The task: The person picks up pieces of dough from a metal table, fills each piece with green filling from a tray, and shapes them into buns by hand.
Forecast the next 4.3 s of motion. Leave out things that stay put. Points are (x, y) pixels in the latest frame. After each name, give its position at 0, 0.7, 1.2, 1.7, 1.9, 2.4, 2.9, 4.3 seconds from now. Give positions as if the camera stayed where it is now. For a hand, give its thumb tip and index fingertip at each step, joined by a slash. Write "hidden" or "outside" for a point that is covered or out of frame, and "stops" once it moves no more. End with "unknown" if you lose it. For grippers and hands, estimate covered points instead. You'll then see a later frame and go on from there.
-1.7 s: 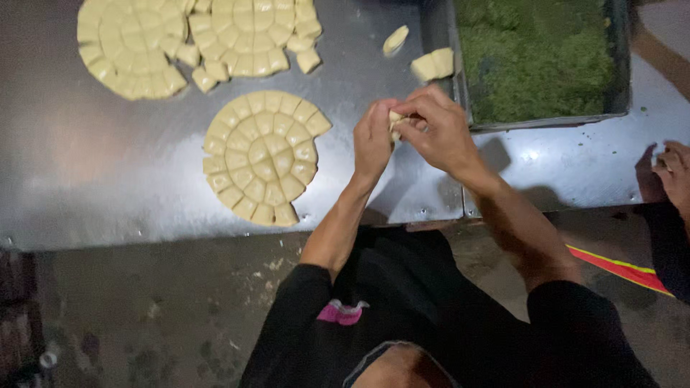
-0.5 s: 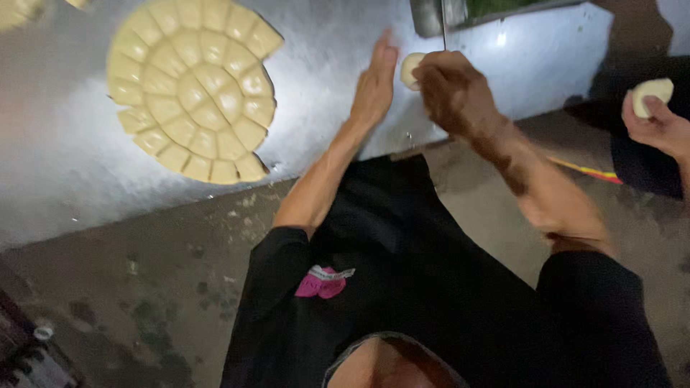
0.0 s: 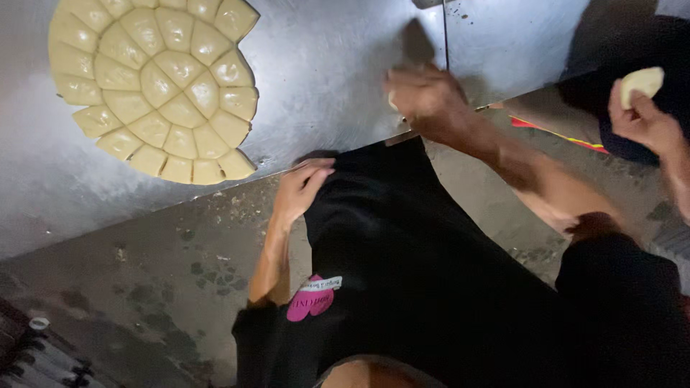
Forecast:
pale dough piece: (394, 99) (443, 46) outside hidden hidden hidden hidden hidden
pale dough piece: outside outside outside (338, 52) (357, 56) (430, 34) (422, 54) outside
pale dough piece: outside outside outside (312, 65) (326, 50) (292, 30) stops
left hand: (324, 172)/(330, 169) (315, 50)/(315, 43) outside (315, 72)/(304, 55) (329, 64)/(327, 38) (390, 52)/(387, 7) (368, 34)/(372, 47) outside
right hand: (396, 96)/(398, 97) (365, 102)/(366, 62) outside outside (357, 25)/outside (438, 41)/(447, 15) outside/(417, 33) outside

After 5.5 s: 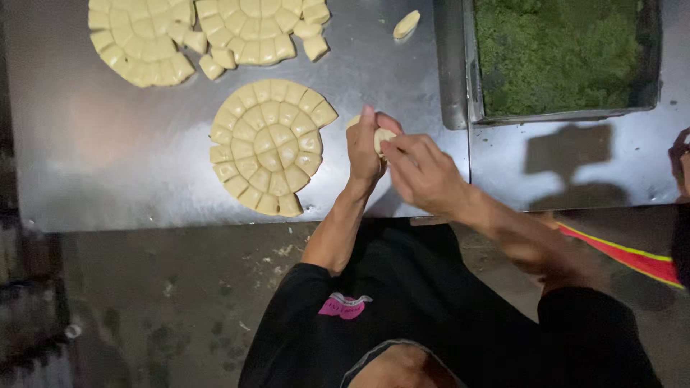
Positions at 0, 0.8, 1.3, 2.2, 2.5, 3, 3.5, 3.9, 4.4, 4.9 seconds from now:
pale dough piece: (384, 141) (428, 190) (436, 205) (448, 229) outside hidden hidden hidden hidden hidden
pale dough piece: (354, 122) (354, 122) (354, 122) (364, 164) (342, 201) (370, 195) (437, 135) (504, 144) (461, 131) (335, 243)
small pale dough piece: hidden hidden hidden hidden hidden hidden hidden (385, 152) (361, 159) (361, 159)
left hand: (364, 109)/(397, 131) (385, 183)/(386, 176) (294, 238)/(297, 230) (355, 174)/(343, 171) (335, 206)/(322, 208) (345, 204)/(337, 206) (392, 155)/(397, 143) (389, 150)/(388, 143) (428, 134)/(435, 125) (320, 239)/(325, 235)
right hand: (388, 161)/(385, 146) (428, 202)/(426, 192) (398, 188)/(401, 163) (441, 220)/(443, 211) outside unknown

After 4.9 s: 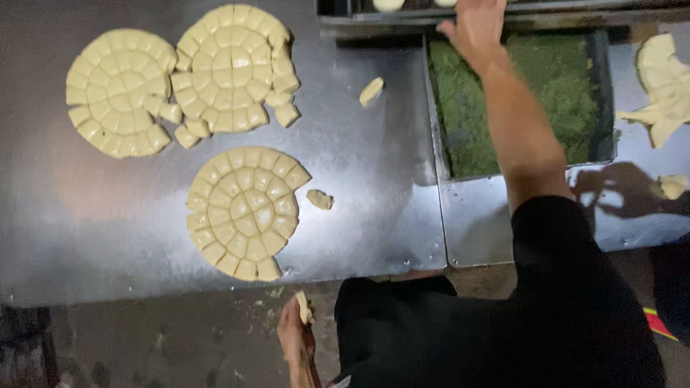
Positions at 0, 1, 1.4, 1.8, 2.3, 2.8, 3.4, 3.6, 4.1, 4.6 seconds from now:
pale dough piece: (304, 307) (388, 217) (368, 208) (339, 251) (374, 201) (463, 162) (466, 151) (478, 154) (445, 166) (397, 177)
dark metal baking tray: (496, 11) (419, 174) stops
left hand: (295, 296)/(300, 290) (377, 210)/(379, 215) (370, 208)/(375, 200) (342, 249)/(344, 242) (373, 201)/(375, 195) (452, 155)/(462, 159) (464, 145)/(468, 141) (482, 152)/(481, 140) (440, 161)/(449, 152) (375, 161)/(401, 160)
right hand: (439, 31)/(467, 13) (395, 204)/(393, 218) (383, 238)/(384, 229) (460, 165)/(461, 159) (463, 160)/(462, 155) (483, 171)/(485, 155) (492, 145)/(490, 127) (497, 147)/(496, 142) (454, 168)/(468, 153) (402, 187)/(404, 169)

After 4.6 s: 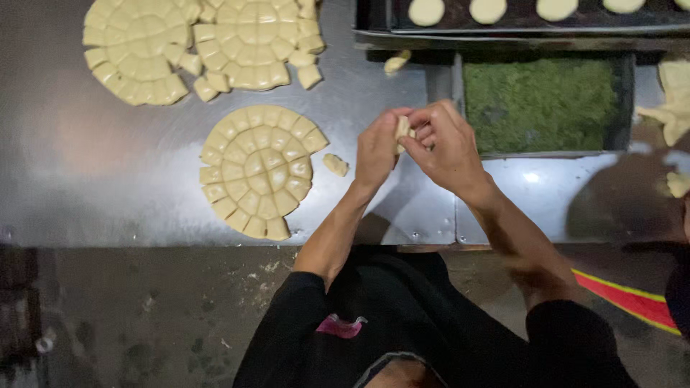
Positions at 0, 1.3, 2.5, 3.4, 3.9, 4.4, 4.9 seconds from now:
small pale dough piece: (335, 165) (323, 214) (309, 211) (375, 166) (366, 207) (340, 232) (345, 219)
left hand: (383, 113)/(409, 116) (318, 202)/(324, 217) (306, 210)/(308, 206) (323, 190)/(343, 189) (356, 209)/(352, 193) (333, 235)/(332, 225) (337, 218)/(334, 208)
right hand: (407, 139)/(411, 118) (385, 209)/(389, 179) unknown

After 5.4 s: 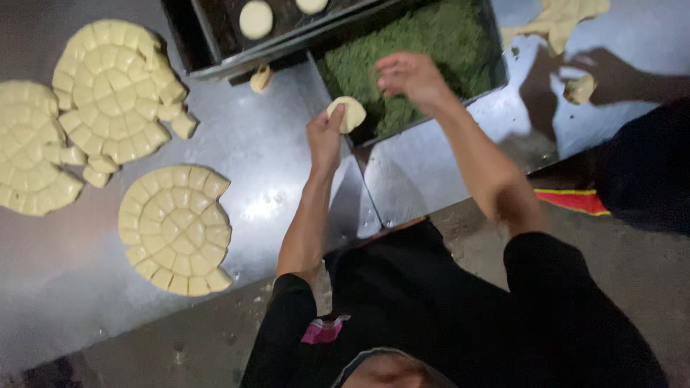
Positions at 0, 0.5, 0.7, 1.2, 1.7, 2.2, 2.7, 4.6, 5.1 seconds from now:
small pale dough piece: (346, 113) (375, 73) (384, 77) (368, 63) (303, 104) (287, 189) (326, 208) outside hidden
pale dough piece: (218, 280) (218, 280) (218, 280) (218, 280) (218, 280) (218, 280) (216, 281) (303, 276) (297, 246)
left hand: (339, 109)/(345, 109) (366, 69)/(373, 67) (382, 75)/(382, 67) (366, 68)/(361, 51) (275, 86)/(308, 95) (269, 181)/(297, 174) (224, 275)/(220, 266) (285, 271)/(279, 268) (279, 251)/(278, 248)
right hand: (381, 79)/(379, 66) (395, 68)/(387, 41) (395, 56)/(389, 48) (383, 63)/(380, 53) (310, 120)/(303, 110) (302, 207)/(289, 200) (325, 208)/(321, 199) outside (262, 45)/(261, 37)

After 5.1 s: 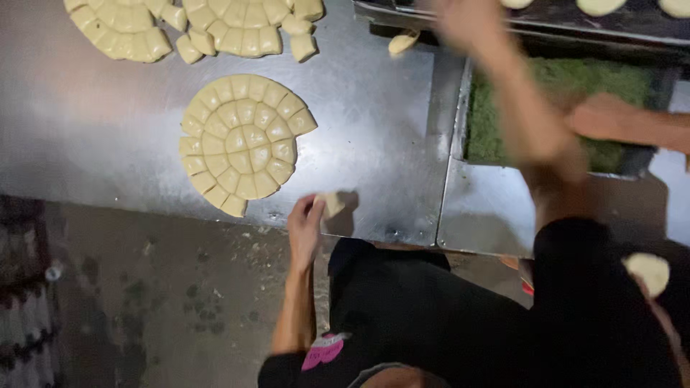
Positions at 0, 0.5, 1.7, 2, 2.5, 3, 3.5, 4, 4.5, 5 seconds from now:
pale dough piece: (331, 204) (416, 169) (316, 188) (353, 157) (498, 113) (511, 114) (518, 115) (457, 107) (397, 125) (417, 171)
left hand: (320, 202)/(319, 197) (398, 150)/(400, 156) (313, 188)/(308, 176) (350, 157)/(352, 149) (500, 105)/(509, 105) (519, 111)/(524, 100) (522, 115)/(530, 90) (450, 74)/(468, 105) (375, 106)/(400, 115) (399, 173)/(395, 157)
right hand: (438, 13)/(441, 3) (437, 143)/(424, 159) (487, 95)/(484, 81) (493, 110)/(487, 106) (521, 125)/(529, 101) (536, 103)/(530, 97) (532, 123)/(539, 115) (458, 125)/(464, 118) (407, 134)/(409, 128) (420, 182)/(411, 175)

